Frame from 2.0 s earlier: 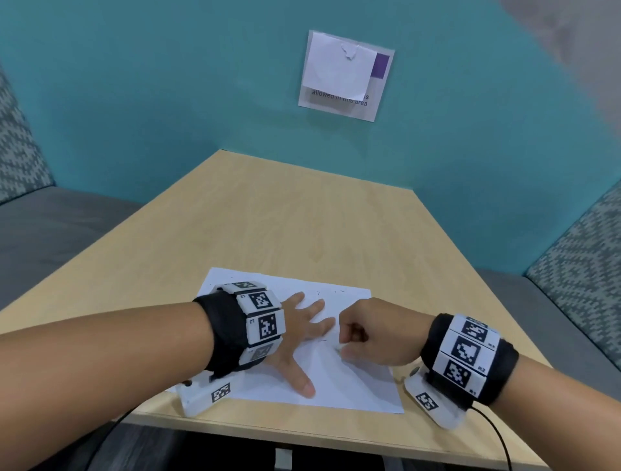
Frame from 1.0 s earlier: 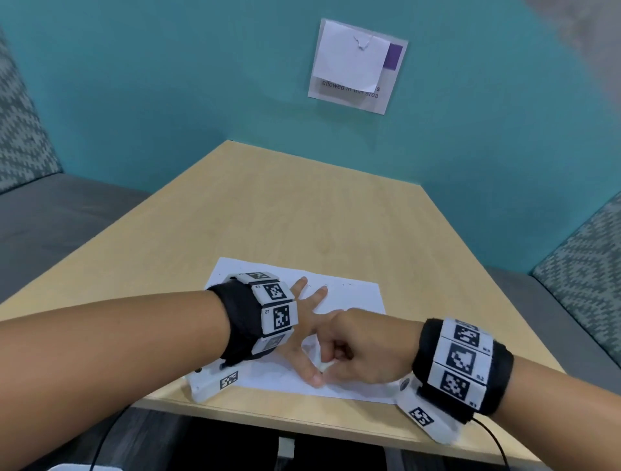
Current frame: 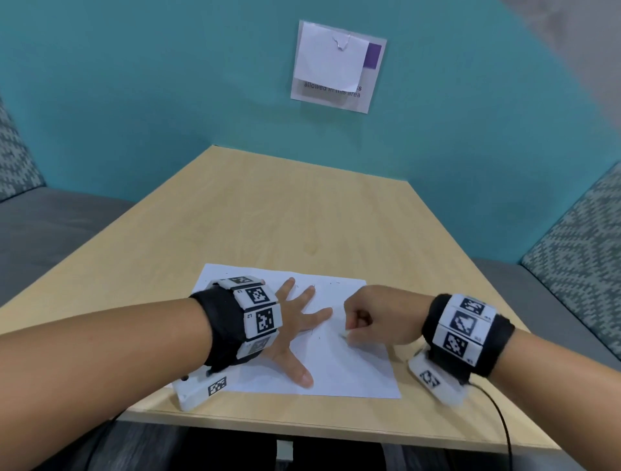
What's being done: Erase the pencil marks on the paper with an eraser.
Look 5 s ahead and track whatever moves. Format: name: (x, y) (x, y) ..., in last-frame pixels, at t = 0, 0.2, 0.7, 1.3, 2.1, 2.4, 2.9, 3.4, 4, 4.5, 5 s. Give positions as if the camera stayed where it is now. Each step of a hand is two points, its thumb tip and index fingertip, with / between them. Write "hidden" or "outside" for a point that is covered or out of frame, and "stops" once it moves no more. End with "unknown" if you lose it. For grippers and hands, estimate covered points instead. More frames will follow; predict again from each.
small white eraser: (344, 336) (346, 331) hidden hidden (349, 336) (353, 338) (356, 341) (354, 349) (357, 344) (354, 364) (352, 365)
left hand: (306, 385)/(329, 307) (312, 384)/(337, 311) (319, 386)/(352, 318) (320, 385)/(349, 313) (320, 384)/(347, 309) (319, 386)/(347, 310) (330, 385)/(361, 317) stops
right hand: (346, 338)/(355, 335) (350, 331)/(357, 328) (341, 369)/(350, 367) (341, 374)/(351, 369) (352, 339)/(360, 336) (355, 342)/(362, 337) (360, 345)/(366, 342) (355, 354)/(356, 349) (356, 348)/(365, 345) (357, 362)/(363, 357) (358, 364)/(359, 357)

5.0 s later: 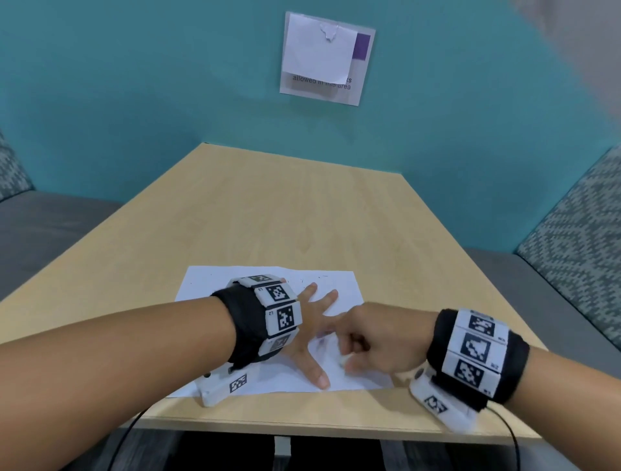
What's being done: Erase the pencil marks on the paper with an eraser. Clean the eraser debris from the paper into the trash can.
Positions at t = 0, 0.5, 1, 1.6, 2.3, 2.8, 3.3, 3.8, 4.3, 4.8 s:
white sheet of paper: (273, 326) (273, 326) (273, 326) (176, 387) outside outside outside outside outside outside
small white eraser: (343, 362) hidden hidden (392, 324) stops
left hand: (321, 385)/(356, 316) (322, 387)/(353, 312) (288, 316)/(294, 247) (38, 399)/outside outside outside outside outside outside outside
right hand: (351, 361)/(352, 354) (368, 328)/(372, 326) (376, 311)/(385, 301) (292, 407)/(297, 396) outside outside outside outside outside outside

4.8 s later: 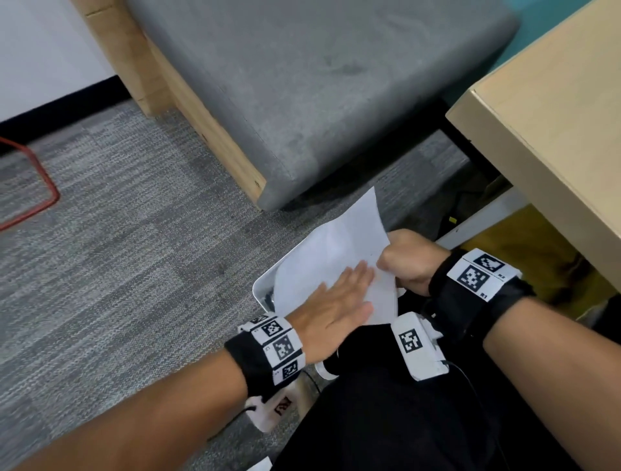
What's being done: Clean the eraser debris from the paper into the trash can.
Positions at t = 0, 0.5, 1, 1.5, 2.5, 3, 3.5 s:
white sheet of paper: (337, 272) (347, 271) (349, 273) (361, 271) (362, 266) (363, 310) hidden
left hand: (369, 304)/(369, 268) (352, 281)/(349, 260) (330, 285)/(316, 273) (321, 282)/(309, 270) (320, 272)/(305, 260) (308, 256)/(302, 270) unknown
right hand: (379, 268)/(359, 266) (388, 268)/(363, 266) (400, 268)/(377, 265) (405, 267)/(387, 263) (412, 265)/(393, 260) (453, 308)/(409, 290) unknown

